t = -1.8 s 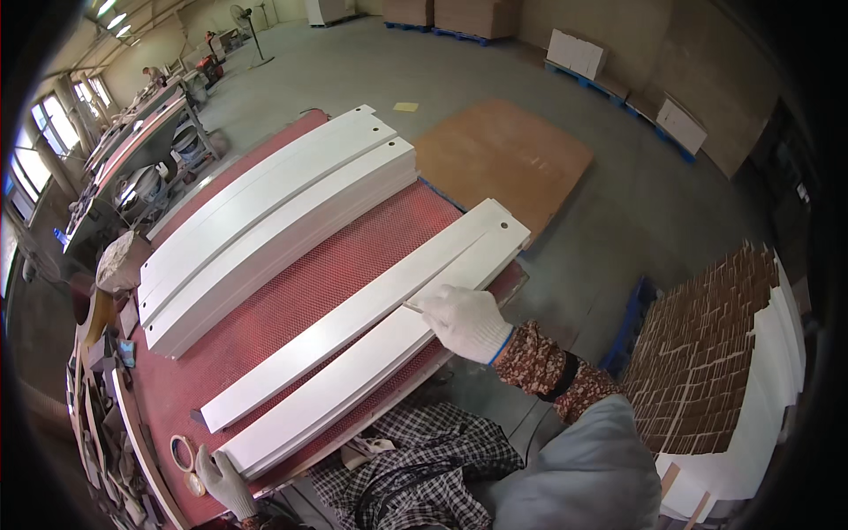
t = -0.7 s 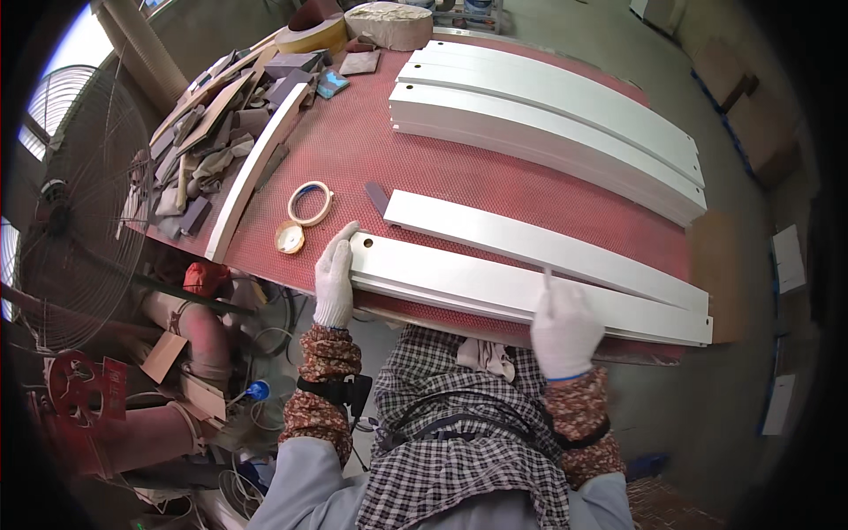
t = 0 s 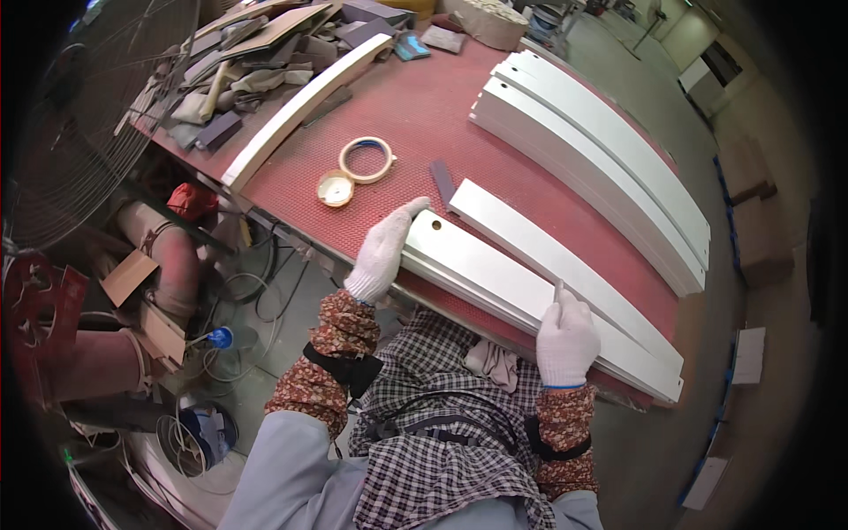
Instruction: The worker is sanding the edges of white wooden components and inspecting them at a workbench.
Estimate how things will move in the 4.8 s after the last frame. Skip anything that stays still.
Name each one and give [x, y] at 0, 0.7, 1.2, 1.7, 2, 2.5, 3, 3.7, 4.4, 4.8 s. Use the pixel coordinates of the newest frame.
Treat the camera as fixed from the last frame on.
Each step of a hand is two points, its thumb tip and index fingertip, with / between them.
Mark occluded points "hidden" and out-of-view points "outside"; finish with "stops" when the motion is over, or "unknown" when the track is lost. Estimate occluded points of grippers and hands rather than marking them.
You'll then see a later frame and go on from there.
silver utility knife: [558, 290] [396, 241] [410, 223] [466, 181] [456, 161] hidden hidden hidden hidden hidden
purple and blue sanding block: [441, 182] [441, 182] [441, 182] [441, 182] [441, 182] [437, 179] [401, 151] [332, 165] stops
left hand: [401, 212]/[421, 200] [345, 211]/[408, 200] [335, 211]/[402, 196] [352, 216]/[402, 195] [411, 238]/[404, 202] [412, 238]/[405, 203] [407, 242]/[400, 208] [387, 245]/[394, 217] [393, 247]/[397, 223] [390, 247]/[396, 224]
right hand: [554, 304]/[558, 286] [408, 251]/[406, 236] [414, 241]/[406, 225] [464, 191]/[456, 181] [449, 161]/[463, 151] [424, 187]/[431, 174] [361, 152]/[371, 149] [301, 178]/[306, 169] stops

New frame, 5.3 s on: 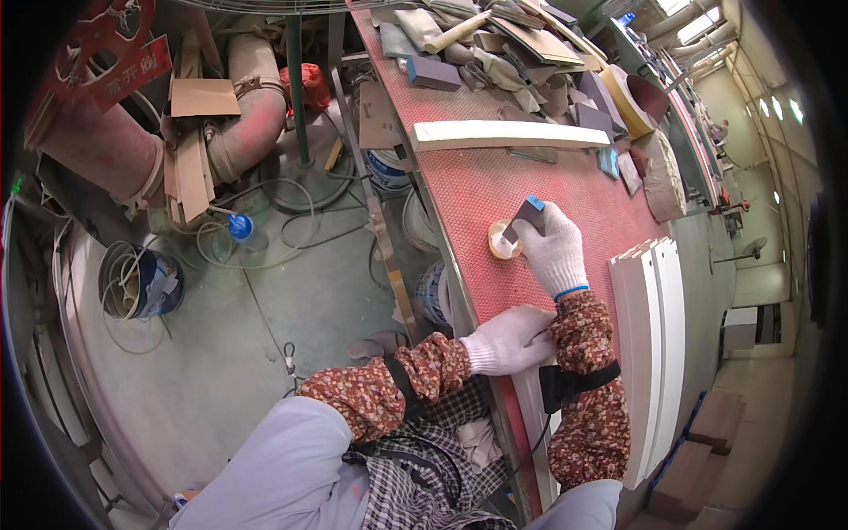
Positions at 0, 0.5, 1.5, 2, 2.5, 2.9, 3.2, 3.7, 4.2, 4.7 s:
purple and blue sanding block: [523, 219] [538, 220] outside outside outside outside outside outside outside outside
left hand: [554, 343]/[556, 331] [554, 346]/[562, 329] [602, 454]/[632, 432] [573, 498]/[602, 484] stops
right hand: [519, 222]/[526, 219] [535, 223]/[538, 222] outside outside outside outside outside outside outside outside

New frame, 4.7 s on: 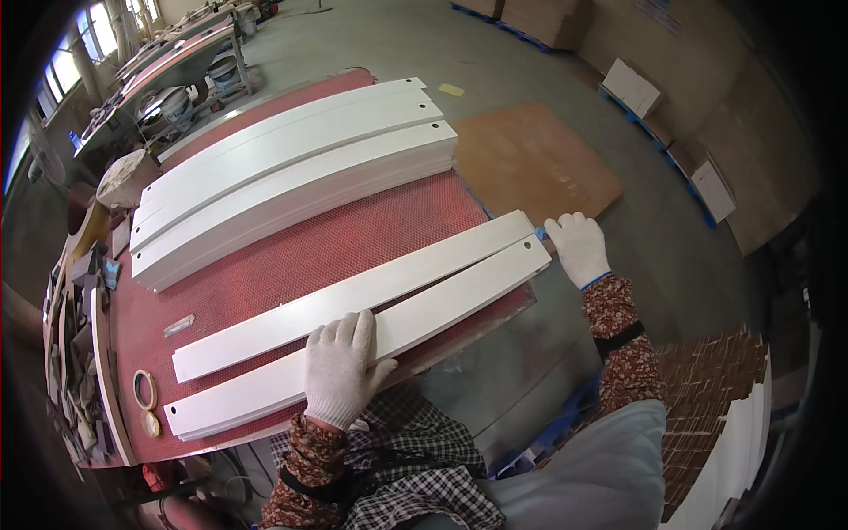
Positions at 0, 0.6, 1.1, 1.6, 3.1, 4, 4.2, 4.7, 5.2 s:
purple and blue sanding block: [542, 233] [518, 231] [575, 257] [559, 297] [589, 319] [496, 261] [578, 217] [552, 219] [562, 226]
long white wooden slat: [383, 331] [383, 331] [383, 331] [383, 331] [415, 338] [405, 325] [414, 322] [409, 324] [398, 323]
left hand: [390, 362]/[364, 311] [371, 371]/[342, 325] [355, 395]/[338, 360] [282, 435]/[237, 405] [369, 361]/[368, 346] [392, 362]/[370, 314] [398, 360]/[378, 311] [392, 360]/[371, 312] [385, 357]/[367, 310]
right hand: [556, 236]/[553, 225] [538, 234]/[535, 229] [577, 263]/[578, 244] [549, 297]/[555, 277] [586, 319]/[593, 306] [517, 251]/[510, 238] [583, 216]/[577, 213] [550, 219]/[545, 216] [563, 222]/[562, 218]

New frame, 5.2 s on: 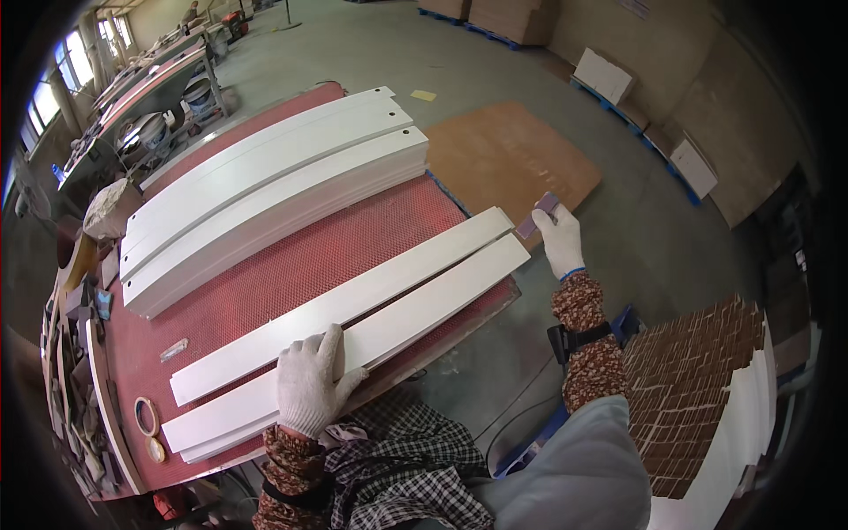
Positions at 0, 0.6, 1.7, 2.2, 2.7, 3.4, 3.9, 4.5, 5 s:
purple and blue sanding block: [537, 215] [534, 215] [532, 213] [532, 214] [532, 213] [532, 212] [532, 216] [544, 235] [558, 246]
long white wooden slat: [367, 338] [365, 339] [364, 339] [364, 338] [363, 338] [361, 341] [365, 340] [363, 341] [321, 384]
left hand: [358, 374]/[333, 327] [359, 375]/[332, 327] [358, 375]/[333, 328] [358, 374]/[333, 327] [359, 375]/[333, 328] [358, 376]/[331, 329] [359, 375]/[334, 328] [356, 375]/[329, 328] [349, 394]/[317, 358]
right hand: [537, 210]/[536, 206] [533, 211]/[532, 207] [531, 212]/[530, 209] [531, 213]/[532, 208] [530, 211]/[531, 208] [530, 212]/[530, 208] [531, 213]/[531, 208] [543, 234]/[543, 228] [560, 239]/[556, 232]

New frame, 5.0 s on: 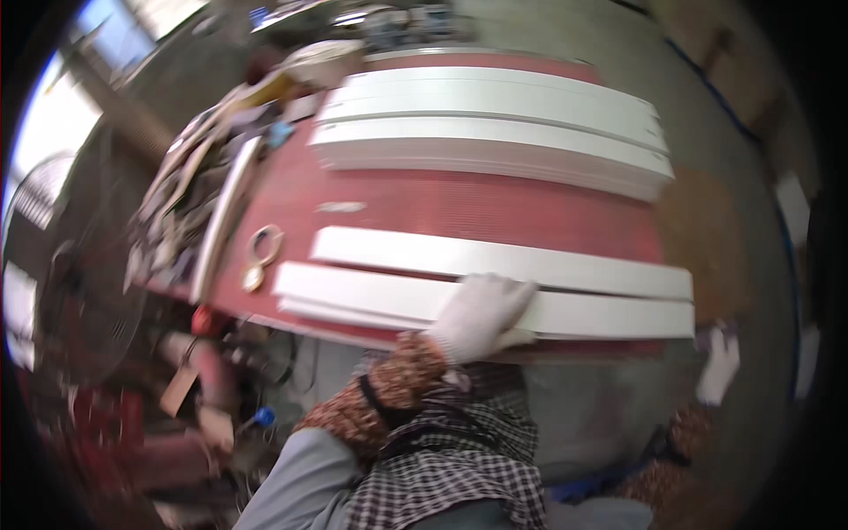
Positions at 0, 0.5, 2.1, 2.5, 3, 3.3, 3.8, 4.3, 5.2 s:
purple and blue sanding block: [713, 334] hidden [666, 337] [675, 330] [674, 345] [702, 360] [718, 336] [721, 330] [715, 326]
long white wooden slat: [510, 311] [470, 289] [491, 186] [512, 137] [508, 130] stops
left hand: [527, 335]/[524, 288] [511, 364]/[503, 302] [498, 203]/[509, 156] [529, 131]/[535, 124] [536, 162]/[546, 141] [507, 311]/[529, 257] [497, 334]/[514, 280] stops

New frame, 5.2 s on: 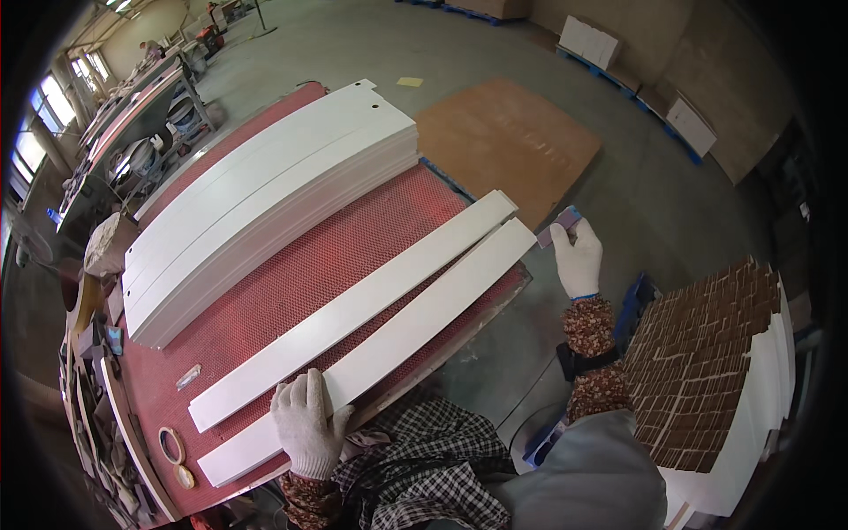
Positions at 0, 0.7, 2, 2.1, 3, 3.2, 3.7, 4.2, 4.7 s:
purple and blue sanding block: [558, 227] [557, 227] [547, 225] [487, 247] [401, 325] [379, 313] [426, 293] [361, 318] [308, 358]
left hand: [346, 413]/[312, 371] [345, 414]/[311, 372] [343, 412]/[306, 373] [344, 409]/[308, 370] [302, 498]/[246, 456] [245, 512]/[195, 481] [226, 512]/[189, 509] [229, 486]/[188, 475] [367, 510]/[333, 462]
right hand: [557, 227]/[559, 223] [556, 227]/[558, 224] [536, 228]/[542, 219] [486, 248]/[487, 230] [383, 336]/[395, 309] [365, 325]/[374, 300] [421, 300]/[427, 273] [356, 322]/[360, 298] [305, 362]/[304, 339]

